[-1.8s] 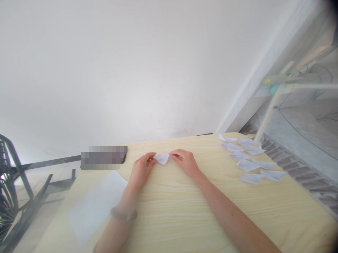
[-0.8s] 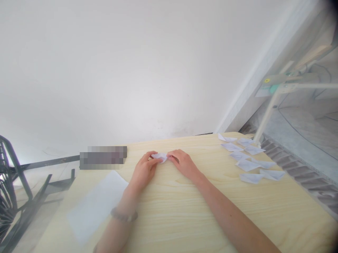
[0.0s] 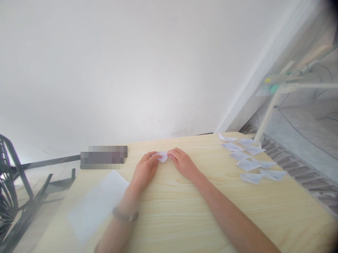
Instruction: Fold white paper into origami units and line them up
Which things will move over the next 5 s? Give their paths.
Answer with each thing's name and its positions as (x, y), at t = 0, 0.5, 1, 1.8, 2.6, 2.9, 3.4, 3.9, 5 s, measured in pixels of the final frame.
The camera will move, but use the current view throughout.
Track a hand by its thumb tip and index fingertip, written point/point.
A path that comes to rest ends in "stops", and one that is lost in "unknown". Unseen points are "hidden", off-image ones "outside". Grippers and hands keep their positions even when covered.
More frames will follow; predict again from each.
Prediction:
left hand: (157, 162)/(163, 158) (156, 158)/(157, 158) (157, 160)/(159, 160) (156, 160)/(157, 154) (160, 161)/(161, 166) (162, 163)/(163, 160) (162, 162)/(163, 158) (163, 163)/(161, 151) (162, 161)/(163, 157)
right hand: (172, 157)/(167, 156) (174, 154)/(170, 151) (171, 158)/(167, 159) (173, 155)/(169, 151) (171, 158)/(166, 160) (171, 158)/(167, 161) (172, 161)/(170, 161) stops

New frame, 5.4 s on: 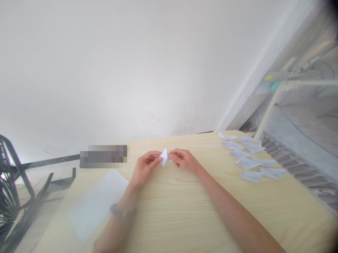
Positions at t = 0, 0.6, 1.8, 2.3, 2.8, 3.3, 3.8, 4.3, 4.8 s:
left hand: (161, 159)/(162, 155) (164, 162)/(167, 160) (155, 157)/(158, 157) (155, 156)/(158, 156) (154, 155)/(155, 151) (156, 156)/(156, 152) (155, 156)/(155, 155) stops
right hand: (171, 157)/(169, 160) (171, 156)/(170, 158) (175, 154)/(169, 151) (173, 155)/(167, 152) (171, 155)/(168, 155) (171, 155)/(169, 153) (173, 154)/(171, 153) (171, 155)/(169, 154) (172, 153)/(171, 151)

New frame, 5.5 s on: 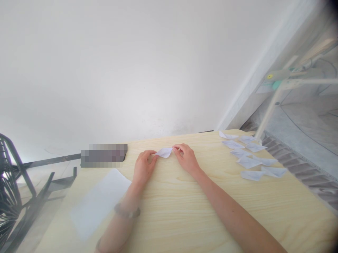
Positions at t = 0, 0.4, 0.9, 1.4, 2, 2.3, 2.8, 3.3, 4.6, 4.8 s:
white origami paper boat: (165, 153) (165, 153) (183, 151) (276, 171) (275, 180) (276, 182) (277, 184) stops
white paper sheet: (100, 201) (100, 201) (100, 201) (100, 201) (100, 201) (100, 201) (100, 201) (135, 186) (156, 165) (158, 164)
left hand: (157, 156)/(157, 154) (157, 156)/(158, 155) (167, 166)/(164, 152) (178, 172)/(178, 162) unknown
right hand: (176, 149)/(172, 148) (176, 150)/(173, 150) (195, 148)/(191, 147) (301, 175)/(294, 169) (300, 185)/(297, 179) (252, 174)/(246, 168) (176, 166)/(171, 161) (167, 167)/(162, 163) (167, 158)/(164, 161) (170, 156)/(168, 158)

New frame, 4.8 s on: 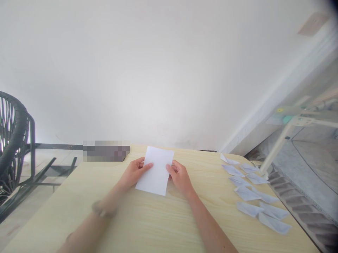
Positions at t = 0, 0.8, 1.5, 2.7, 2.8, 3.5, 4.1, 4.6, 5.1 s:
white paper sheet: (155, 171) (158, 177) (158, 173) (157, 177) stops

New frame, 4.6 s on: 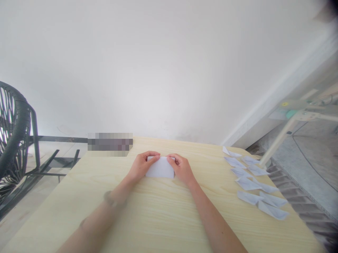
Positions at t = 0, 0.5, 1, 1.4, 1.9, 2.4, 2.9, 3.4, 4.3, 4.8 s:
white paper sheet: (160, 167) (160, 167) (160, 170) (161, 173) (161, 174) (161, 176) (163, 176) (164, 175) stops
left hand: (159, 157)/(160, 156) (159, 157)/(160, 156) (161, 159)/(161, 157) (162, 161)/(162, 160) (163, 162)/(163, 161) (162, 163)/(163, 166) (162, 164)/(162, 167) (159, 164)/(160, 166) (156, 163)/(161, 162) (122, 148)/(121, 140)
right hand: (169, 159)/(166, 159) (169, 159)/(166, 159) (169, 160)/(165, 161) (167, 161)/(165, 162) (167, 163)/(164, 164) (167, 164)/(164, 165) (168, 164)/(165, 166) (168, 164)/(166, 165) stops

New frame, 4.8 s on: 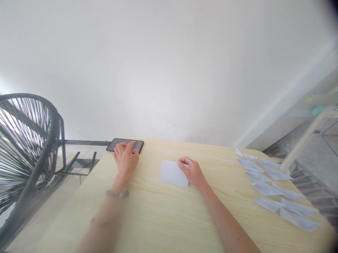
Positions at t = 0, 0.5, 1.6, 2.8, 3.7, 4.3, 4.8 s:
left hand: (135, 149)/(135, 142) (133, 150)/(131, 145) (168, 161)/(169, 164) (168, 162)/(169, 164) (169, 161)/(170, 165) (166, 161)/(166, 167) (171, 164)/(171, 168)

